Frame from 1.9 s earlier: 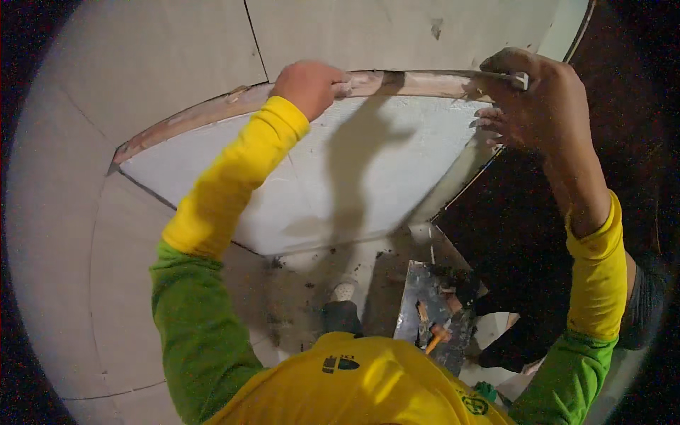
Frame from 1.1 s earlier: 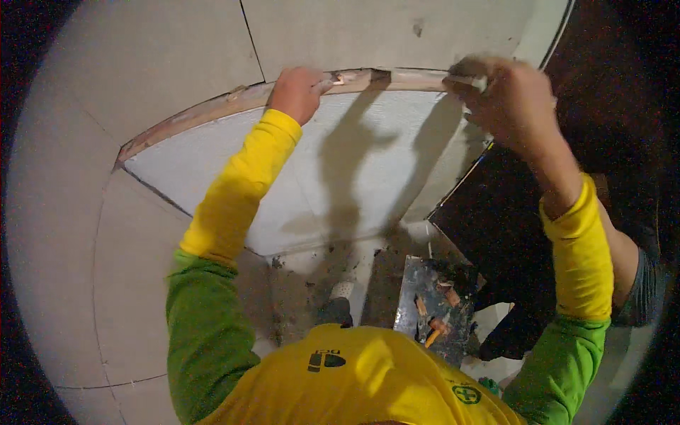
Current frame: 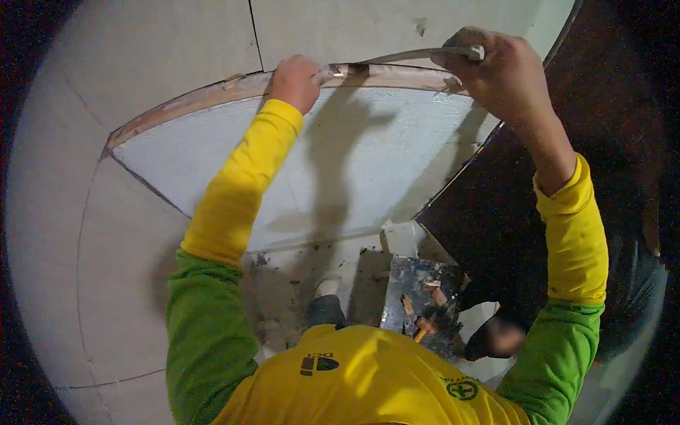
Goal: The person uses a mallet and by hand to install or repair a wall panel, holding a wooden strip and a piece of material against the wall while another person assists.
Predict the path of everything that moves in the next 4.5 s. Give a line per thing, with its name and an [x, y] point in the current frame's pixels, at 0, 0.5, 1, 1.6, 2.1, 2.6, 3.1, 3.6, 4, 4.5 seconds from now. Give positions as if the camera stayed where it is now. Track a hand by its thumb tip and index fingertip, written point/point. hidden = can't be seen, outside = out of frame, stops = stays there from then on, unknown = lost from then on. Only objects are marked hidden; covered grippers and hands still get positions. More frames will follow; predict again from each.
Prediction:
metal try square: [430, 52] [424, 50] [479, 235] [541, 178] [490, 171] [496, 139] [503, 99] [496, 137] [499, 151] [486, 154]
left hand: [326, 76]/[316, 73] [326, 72]/[316, 68] [318, 76]/[304, 69] [417, 81]/[420, 56] [446, 124]/[448, 134] [460, 87]/[470, 68] [461, 67]/[467, 66] [407, 91]/[412, 80] [407, 89]/[405, 80] [404, 82]/[400, 68]
right hand: [437, 57]/[448, 50] [433, 49]/[442, 41] [479, 263]/[487, 250] [545, 213]/[551, 195] [503, 208]/[506, 188] [504, 158]/[507, 146] [514, 108]/[516, 96] [511, 168]/[510, 152] [526, 195]/[512, 195] [519, 184]/[505, 185]

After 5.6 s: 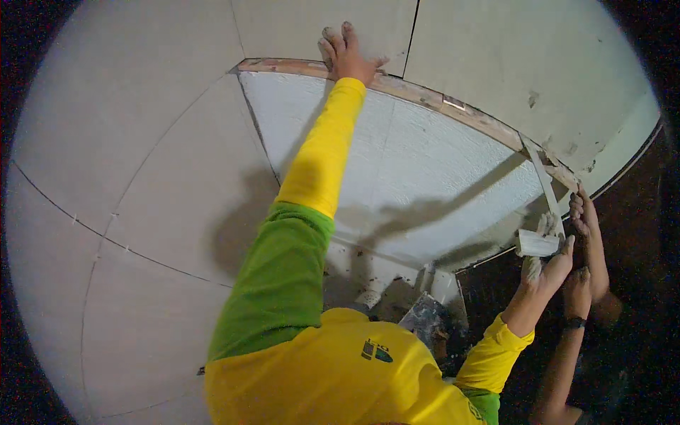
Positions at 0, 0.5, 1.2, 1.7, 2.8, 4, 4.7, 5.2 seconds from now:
metal try square: [550, 200] [539, 206] [560, 206] [571, 192] [530, 220] [409, 387] [345, 419] [355, 413]
left hand: [387, 59]/[340, 24] [364, 59]/[325, 27] [372, 54]/[331, 22] [372, 53]/[331, 20] [497, 118]/[515, 87] [486, 60]/[501, 37] [505, 77]/[522, 55] [476, 53]/[498, 38]
right hand: [570, 234]/[555, 218] [556, 235]/[544, 200] [576, 228]/[573, 188] [592, 197]/[590, 180] [525, 235]/[524, 211] [389, 372]/[392, 371] [331, 406]/[329, 402] [297, 424]/outside

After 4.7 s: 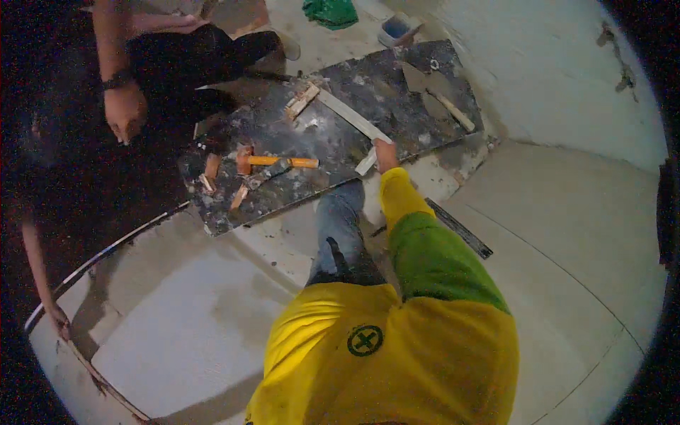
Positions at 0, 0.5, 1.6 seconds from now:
metal try square: [361, 125] [346, 128] [346, 128]
left hand: [135, 424]/outside outside [274, 339]/[267, 356]
right hand: [370, 140]/[371, 142] [422, 127]/[430, 120] [371, 105]/[371, 92]

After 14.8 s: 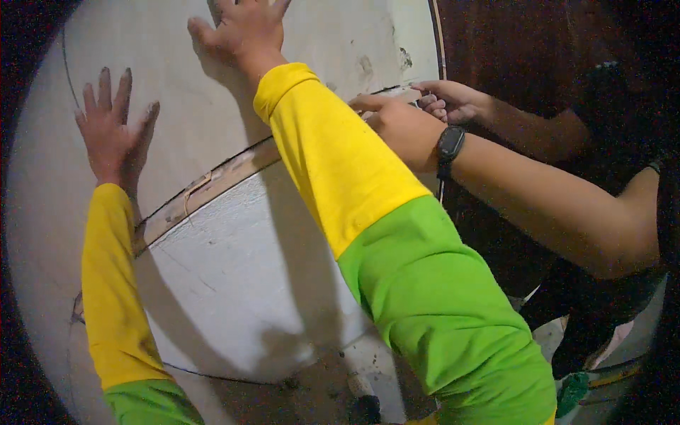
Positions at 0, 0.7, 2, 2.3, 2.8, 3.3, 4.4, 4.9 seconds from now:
right hand: [195, 17]/outside [193, 5]/outside [186, 33]/outside [186, 32]/outside [191, 19]/outside [271, 23]/[279, 9] [361, 116]/[354, 103] [355, 113]/[359, 108]

